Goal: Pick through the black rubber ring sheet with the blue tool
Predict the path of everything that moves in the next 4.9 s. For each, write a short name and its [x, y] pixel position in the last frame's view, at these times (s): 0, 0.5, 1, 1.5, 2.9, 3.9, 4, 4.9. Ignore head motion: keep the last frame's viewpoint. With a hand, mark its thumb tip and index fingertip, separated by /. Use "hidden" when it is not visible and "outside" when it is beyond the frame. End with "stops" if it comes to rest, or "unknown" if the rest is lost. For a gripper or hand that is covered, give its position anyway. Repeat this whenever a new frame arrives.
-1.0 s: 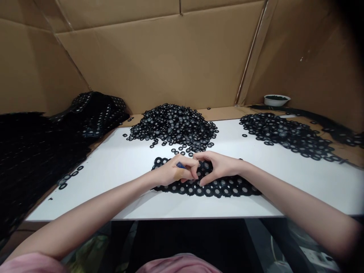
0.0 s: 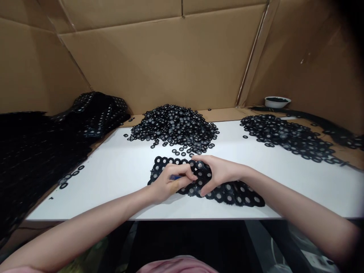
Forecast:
blue picking tool: [176, 177] [174, 177] [180, 172] [183, 168] [167, 179] [173, 160] [175, 155] [178, 154]
left hand: [193, 178]/[192, 184] [190, 184]/[191, 187] [193, 184]/[194, 187] [195, 183]/[196, 186] [186, 185]/[184, 189] [187, 162]/[186, 166] [188, 162]/[188, 165] [189, 163]/[190, 165]
right hand: [202, 196]/[188, 160] [203, 197]/[188, 166] [203, 197]/[189, 170] [204, 197]/[190, 175] [209, 194]/[192, 166] [196, 164]/[198, 166] stops

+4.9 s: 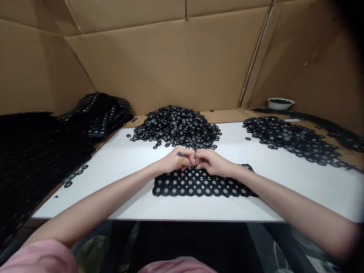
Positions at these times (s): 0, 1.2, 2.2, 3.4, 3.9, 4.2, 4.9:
blue picking tool: [181, 155] [177, 167] [175, 164] [175, 168] [171, 169] [174, 173] [176, 170]
left hand: [192, 164]/[193, 166] [191, 168]/[190, 173] [190, 169]/[190, 175] [191, 173]/[190, 177] [188, 176]/[187, 179] [189, 179]/[190, 183] [190, 180]/[191, 184]
right hand: [200, 165]/[200, 167] [199, 168]/[201, 168] [199, 174]/[201, 170] [200, 173]/[200, 171] [199, 191]/[194, 171] [200, 192]/[195, 173] [200, 191]/[195, 175]

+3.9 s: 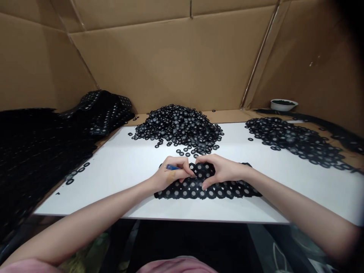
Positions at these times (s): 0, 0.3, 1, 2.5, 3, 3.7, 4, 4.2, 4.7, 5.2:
black rubber ring sheet: [207, 180] [207, 180] [207, 180] [210, 181] [211, 183] stops
blue picking tool: [173, 168] [176, 172] [179, 169] [177, 179] [182, 183] [172, 165] [175, 163] [175, 164] [176, 160] [178, 165]
left hand: [191, 175]/[190, 178] [192, 179]/[192, 183] [192, 180]/[193, 184] [193, 191]/[194, 195] [197, 194]/[198, 199] [188, 173]/[189, 174] [189, 166]/[190, 167] [190, 165]/[191, 166] [190, 166]/[189, 169] [193, 169]/[190, 174]
right hand: [202, 191]/[196, 171] [203, 191]/[197, 172] [203, 191]/[197, 174] [206, 200]/[191, 167] [207, 199]/[190, 165] [202, 175]/[201, 169] [197, 169]/[200, 169] stops

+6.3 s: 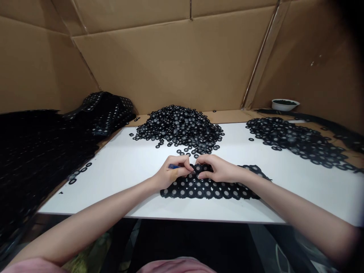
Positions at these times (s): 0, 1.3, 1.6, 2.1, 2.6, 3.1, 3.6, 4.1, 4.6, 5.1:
blue picking tool: [175, 167] [176, 165] [172, 165] [178, 173] [177, 170] [177, 172] [171, 170] [176, 174] stops
left hand: [190, 170]/[189, 174] [191, 173]/[190, 176] [189, 170]/[187, 172] [193, 174]/[192, 182] [192, 176]/[191, 179] [192, 177]/[190, 183] [189, 177]/[189, 179] [191, 182]/[191, 186] [192, 186]/[194, 189] [194, 183]/[193, 187]
right hand: [197, 176]/[200, 171] [197, 177]/[199, 172] [196, 177]/[196, 171] [198, 176]/[198, 172] [198, 176]/[199, 173] [197, 179]/[199, 172] [200, 189]/[197, 171] [201, 189]/[197, 172] [202, 190]/[199, 175] [202, 193]/[198, 171]

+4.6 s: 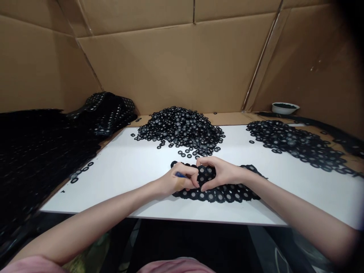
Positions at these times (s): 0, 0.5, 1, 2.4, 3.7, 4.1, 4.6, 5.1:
right hand: [203, 190]/[200, 176] [203, 194]/[199, 172] [204, 192]/[193, 159] stops

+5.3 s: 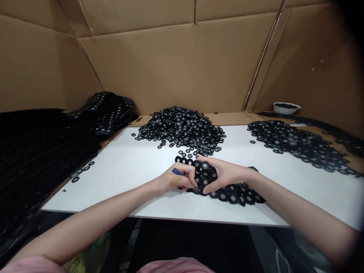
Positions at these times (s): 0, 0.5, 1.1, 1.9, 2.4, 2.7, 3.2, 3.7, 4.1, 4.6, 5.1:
right hand: [205, 193]/[193, 159] [205, 193]/[192, 160] [205, 193]/[193, 159] [205, 193]/[194, 160] [205, 193]/[193, 160] [205, 194]/[194, 166] stops

